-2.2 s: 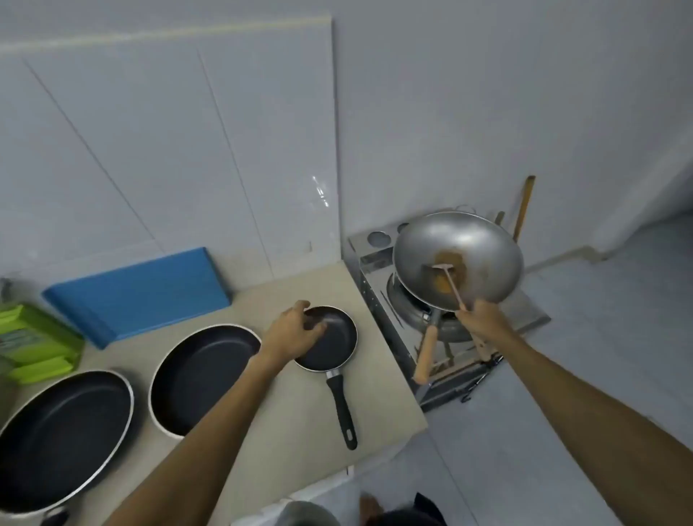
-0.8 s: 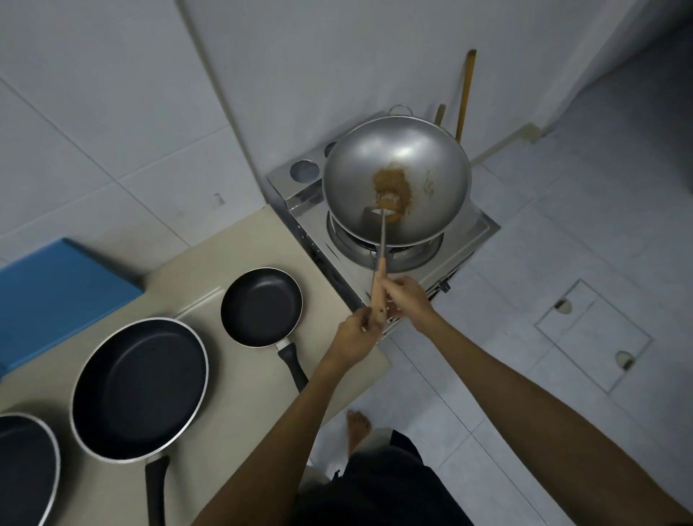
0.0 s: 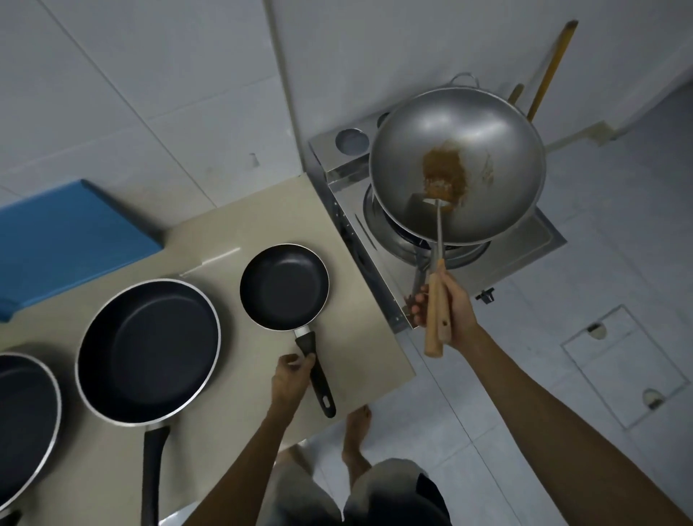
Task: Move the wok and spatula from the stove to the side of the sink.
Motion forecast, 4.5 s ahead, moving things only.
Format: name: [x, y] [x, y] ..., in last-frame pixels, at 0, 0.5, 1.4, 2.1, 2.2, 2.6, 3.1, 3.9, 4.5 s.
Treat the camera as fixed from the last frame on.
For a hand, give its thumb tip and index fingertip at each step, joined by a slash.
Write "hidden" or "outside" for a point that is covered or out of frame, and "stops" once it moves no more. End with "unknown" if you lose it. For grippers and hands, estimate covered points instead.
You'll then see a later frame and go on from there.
steel wok with wooden handle: [457, 166] [456, 168] [384, 209] outside outside outside hidden hidden hidden
metal spatula with wooden handle: [441, 255] [441, 259] [395, 327] outside outside outside outside hidden hidden
small black frying pan: [285, 286] [281, 286] [107, 314] outside hidden hidden hidden hidden hidden
left hand: [313, 356]/[300, 360] [306, 356]/[321, 374] [135, 416]/[152, 456] outside outside unknown
right hand: [436, 269]/[420, 292] [425, 282]/[427, 294] [387, 366]/[398, 383] outside outside outside outside unknown

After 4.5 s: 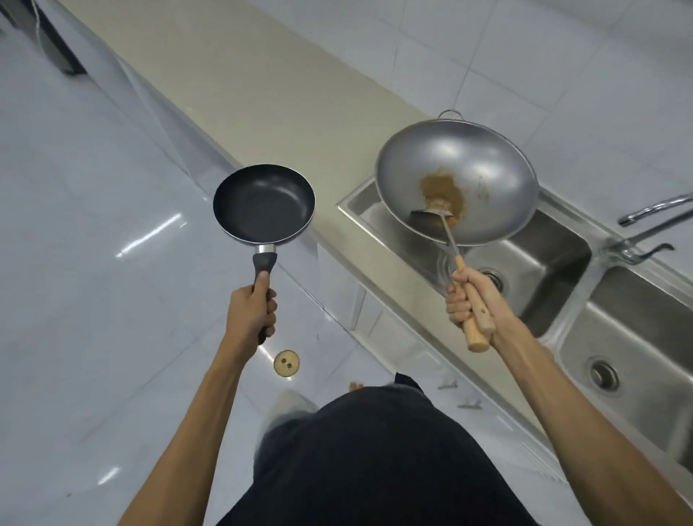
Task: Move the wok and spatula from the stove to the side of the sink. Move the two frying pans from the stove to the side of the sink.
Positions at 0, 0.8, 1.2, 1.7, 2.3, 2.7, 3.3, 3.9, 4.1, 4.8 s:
metal spatula with wooden handle: [457, 255] [398, 215] [399, 204] [394, 204] [393, 219] [391, 217] [391, 211] [396, 213] [396, 213] [388, 209]
small black frying pan: [264, 204] [266, 127] [288, 111] [303, 102] [321, 104] [328, 108] [326, 99] [320, 95] [318, 95] [314, 89]
left hand: [264, 273]/[271, 299] [230, 162]/[224, 177] [253, 138]/[245, 153] [269, 127]/[263, 140] [285, 123]/[277, 136] [289, 125]/[280, 136] [290, 121]/[279, 127] [282, 129]/[279, 131] [282, 130]/[279, 133] [298, 102]/[294, 89]
right hand: [447, 282]/[457, 290] [384, 228]/[386, 235] [382, 214]/[384, 222] [376, 216]/[371, 221] [371, 229]/[378, 241] [368, 226]/[371, 239] [367, 219]/[369, 231] [370, 224]/[381, 234] [369, 225]/[382, 234] [369, 209]/[392, 219]

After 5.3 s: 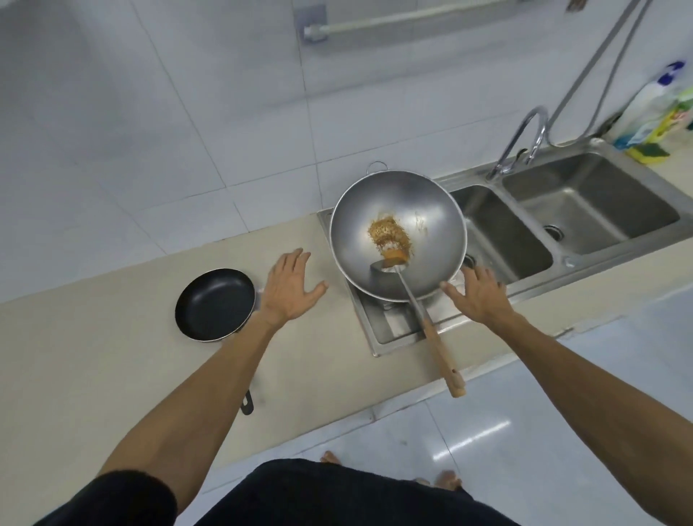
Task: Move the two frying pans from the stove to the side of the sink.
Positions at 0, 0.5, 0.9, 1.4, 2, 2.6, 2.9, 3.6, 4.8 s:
left hand: [325, 282]/[305, 256] [535, 280]/[512, 247] [666, 280]/[636, 259] outside outside outside outside outside outside
right hand: [443, 284]/[462, 272] [663, 310]/[672, 300] outside outside outside outside outside outside outside

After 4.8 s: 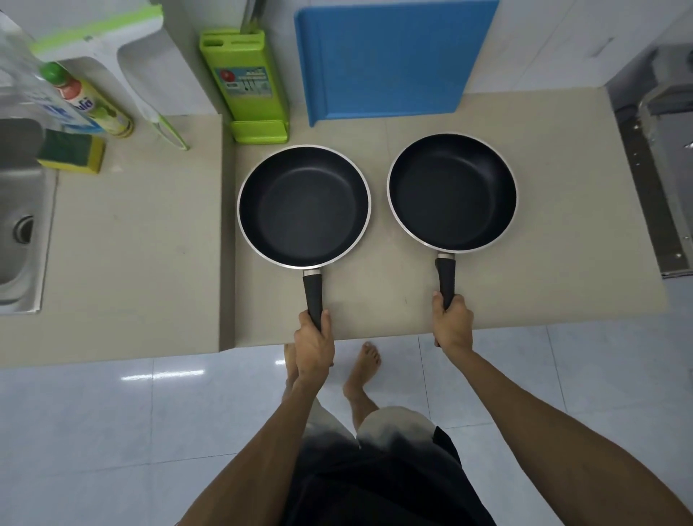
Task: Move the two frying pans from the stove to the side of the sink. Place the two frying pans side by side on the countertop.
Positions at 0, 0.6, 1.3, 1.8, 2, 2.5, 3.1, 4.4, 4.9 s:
large black frying pan: [304, 206] [279, 189] outside outside outside outside outside outside outside
large black frying pan: [452, 193] [456, 185] [146, 192] outside outside outside outside outside outside
left hand: [325, 309]/[315, 323] [291, 324]/[284, 340] outside outside outside outside outside outside outside
right hand: [437, 291]/[440, 309] [461, 315]/[466, 330] [190, 363]/[207, 366] outside outside outside outside outside outside

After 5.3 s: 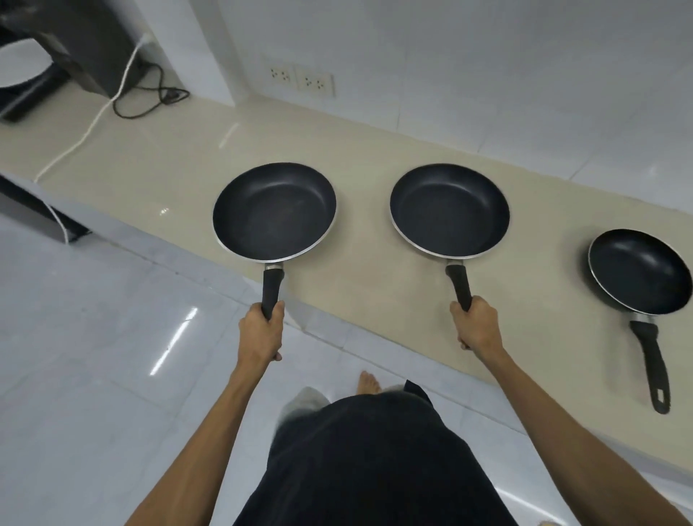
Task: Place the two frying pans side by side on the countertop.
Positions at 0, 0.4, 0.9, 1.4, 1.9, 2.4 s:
large black frying pan: [275, 213] [268, 179] [261, 140] stops
large black frying pan: [449, 212] [426, 191] [412, 180] [408, 176] stops
left hand: [280, 303]/[277, 315] [270, 260]/[266, 272] [250, 218]/[244, 230] [251, 211]/[244, 223] stops
right hand: [457, 305]/[462, 315] [431, 283]/[437, 293] [399, 268]/[406, 280] [395, 262]/[404, 277] stops

